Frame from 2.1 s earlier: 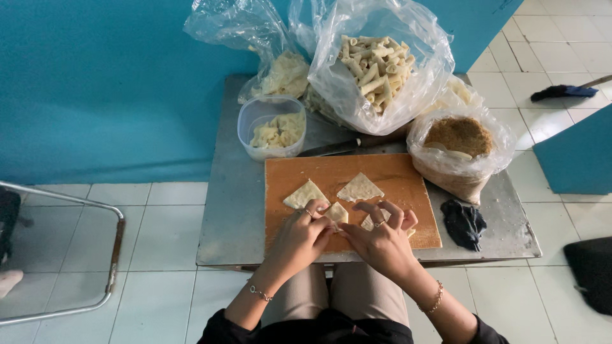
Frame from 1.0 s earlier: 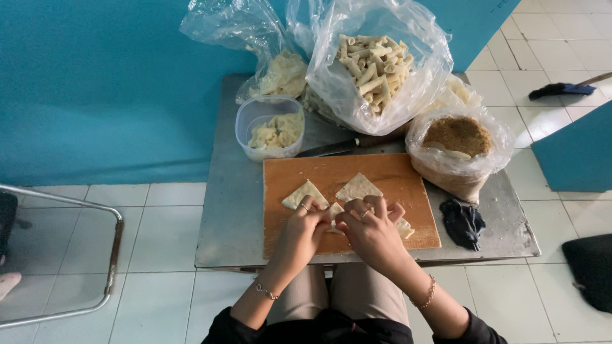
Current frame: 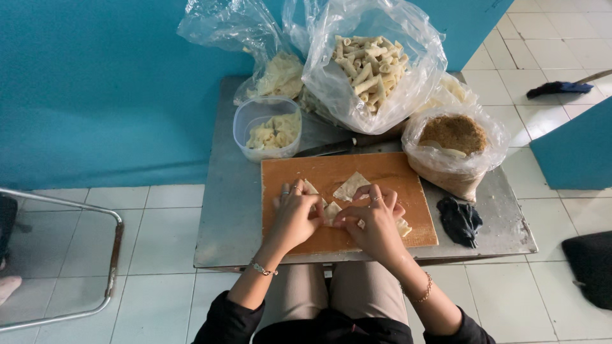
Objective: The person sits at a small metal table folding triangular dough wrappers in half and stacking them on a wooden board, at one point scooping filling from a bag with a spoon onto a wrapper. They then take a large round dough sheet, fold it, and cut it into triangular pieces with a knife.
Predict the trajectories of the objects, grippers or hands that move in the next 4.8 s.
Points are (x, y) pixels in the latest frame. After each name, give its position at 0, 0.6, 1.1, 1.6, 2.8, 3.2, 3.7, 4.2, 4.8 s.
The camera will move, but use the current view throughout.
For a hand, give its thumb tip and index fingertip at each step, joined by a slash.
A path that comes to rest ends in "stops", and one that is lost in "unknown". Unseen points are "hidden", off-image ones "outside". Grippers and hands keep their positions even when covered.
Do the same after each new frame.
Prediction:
triangular dough wrapper: (401, 226) (401, 226) (401, 226) (401, 226) (401, 226) (401, 226) (392, 225) (394, 226) (371, 238)
cream plastic spoon: (447, 153) (447, 153) (447, 153) (447, 153) (447, 153) (446, 151) (446, 149) (446, 147) (464, 133)
left hand: (322, 221)/(319, 214) (330, 224)/(328, 215) (320, 221)/(329, 208) (326, 214)/(328, 199) (321, 208)/(329, 199) (339, 211)/(332, 202) (369, 224)/(362, 224) (370, 215)/(368, 206) (343, 225)/(340, 213)
right hand: (344, 227)/(338, 221) (336, 231)/(335, 221) (340, 226)/(334, 218) (342, 219)/(333, 208) (342, 216)/(341, 199) (398, 108)/(403, 75) (455, 159)/(469, 149) (458, 138)/(458, 139) (508, 130)/(504, 130)

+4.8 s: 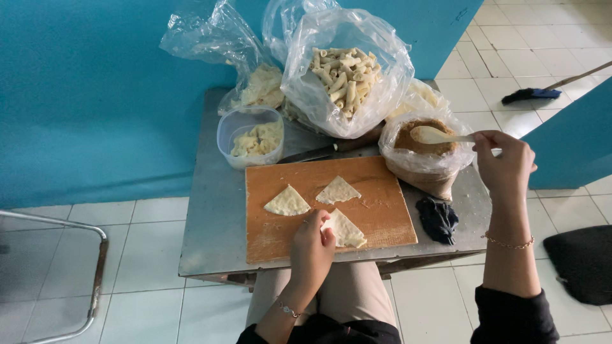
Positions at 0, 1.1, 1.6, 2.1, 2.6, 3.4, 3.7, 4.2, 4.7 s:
cream plastic spoon: (440, 137) (348, 232) (435, 141) (438, 142) (386, 211) (376, 216) (449, 139) (427, 150) (427, 150)
right hand: (479, 132)/(476, 132) (386, 258)/(377, 240) (469, 152)/(463, 152) (477, 144)/(472, 142) (423, 207)/(419, 204) (413, 227)/(409, 223) (484, 160)/(480, 154) (350, 248)/(361, 234) (355, 247)/(367, 237)

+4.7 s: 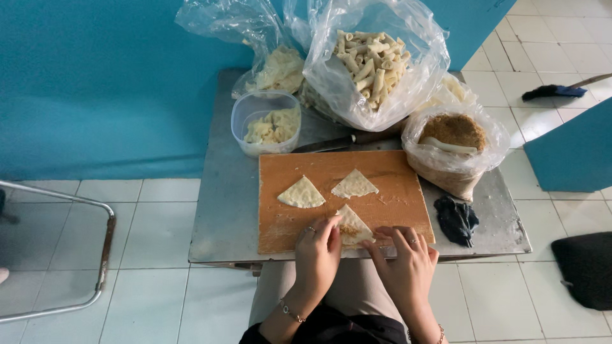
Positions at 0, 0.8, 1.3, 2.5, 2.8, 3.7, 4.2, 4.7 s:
triangular dough wrapper: (352, 227) (352, 228) (349, 220) (346, 218) (345, 220) (344, 217) stops
left hand: (336, 229)/(338, 217) (338, 230)/(340, 216) (347, 233)/(348, 218) (342, 233)/(345, 229) (339, 226)/(340, 217) (344, 226)/(335, 219) (338, 228)/(336, 227) (339, 227)/(340, 216)
right hand: (365, 242)/(378, 233) (365, 234)/(383, 221) (360, 239)/(375, 222) (356, 233)/(353, 227) (353, 229)/(353, 223) (352, 224)/(352, 218) (352, 235)/(351, 224) (354, 231)/(347, 218)

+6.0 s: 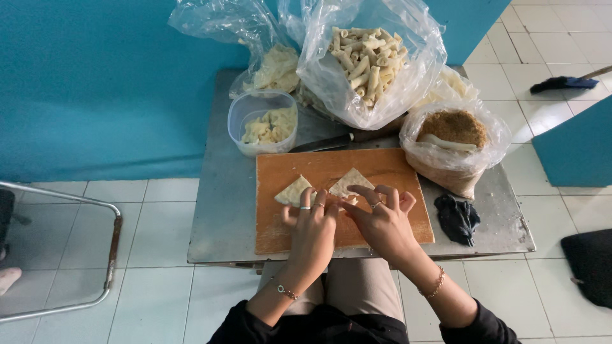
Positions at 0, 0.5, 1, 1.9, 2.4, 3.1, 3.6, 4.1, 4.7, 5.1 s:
triangular dough wrapper: (295, 192) (295, 192) (305, 194) (327, 226) stops
cream plastic spoon: (451, 144) (451, 144) (451, 144) (447, 149) (443, 135) (466, 128) (395, 190) (343, 223) stops
left hand: (327, 218)/(333, 207) (287, 201)/(278, 189) (292, 198)/(292, 190) (316, 226)/(316, 216) (319, 227)/(314, 215) (316, 227)/(309, 212) (312, 227)/(312, 216) (312, 237)/(322, 223) (314, 238)/(323, 225) (314, 237)/(314, 220)
right hand: (351, 218)/(341, 204) (343, 209)/(334, 196) (390, 66)/(414, 36) (459, 155)/(451, 146) (460, 133)/(466, 134) (504, 118)/(506, 121) (427, 184)/(427, 181) (372, 220)/(370, 216) (371, 222)/(369, 218) (374, 225)/(370, 221)

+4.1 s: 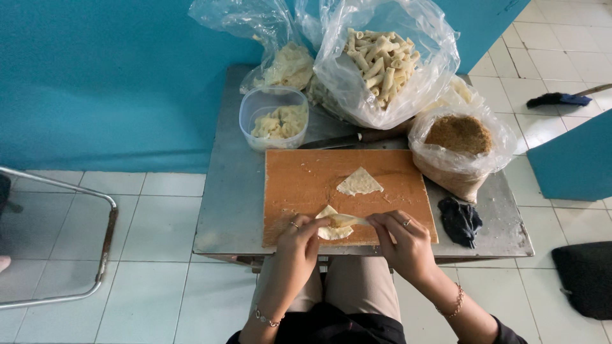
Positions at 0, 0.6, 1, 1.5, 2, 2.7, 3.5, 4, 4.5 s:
cream plastic spoon: (348, 221) (347, 220) (348, 220) (350, 221) (380, 180) (386, 178) (460, 149) stops
left hand: (315, 235)/(326, 222) (317, 236)/(326, 223) (317, 234)/(317, 218) (318, 236)/(320, 225) (314, 231)/(313, 220) (314, 232)/(314, 223) (319, 231)/(320, 216) (325, 242)/(331, 218) (315, 238)/(332, 220)
right hand: (375, 221)/(373, 216) (374, 222)/(373, 218) (377, 225)/(373, 220) (378, 221)/(375, 218) (410, 186)/(409, 181) (421, 187)/(419, 183) (351, 244)/(360, 232) (337, 239)/(339, 224) (333, 249)/(337, 232)

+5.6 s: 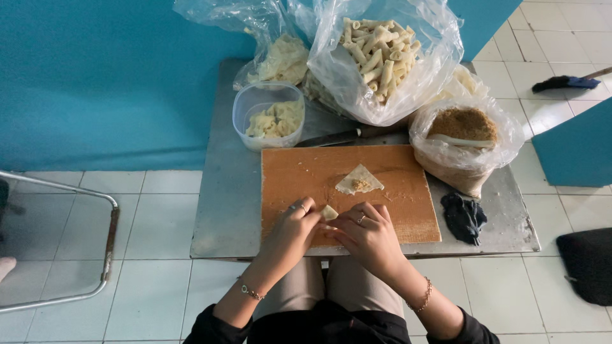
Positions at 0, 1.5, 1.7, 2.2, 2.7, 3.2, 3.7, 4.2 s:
triangular dough wrapper: (328, 215) (328, 214) (328, 211) (329, 204) (329, 202) (347, 200) hidden hidden
left hand: (315, 225)/(320, 219) (321, 224)/(324, 207) (313, 223)/(321, 209) (314, 216)/(323, 202) (326, 211)/(329, 195) (346, 206)/(344, 197) (344, 186)/(326, 169) (333, 189)/(335, 178)
right hand: (335, 235)/(329, 224) (339, 227)/(329, 213) (338, 224)/(333, 212) (339, 213)/(331, 198) (341, 207)/(335, 192) (355, 206)/(349, 195) (402, 48)/(408, 23) (382, 191)/(388, 185)

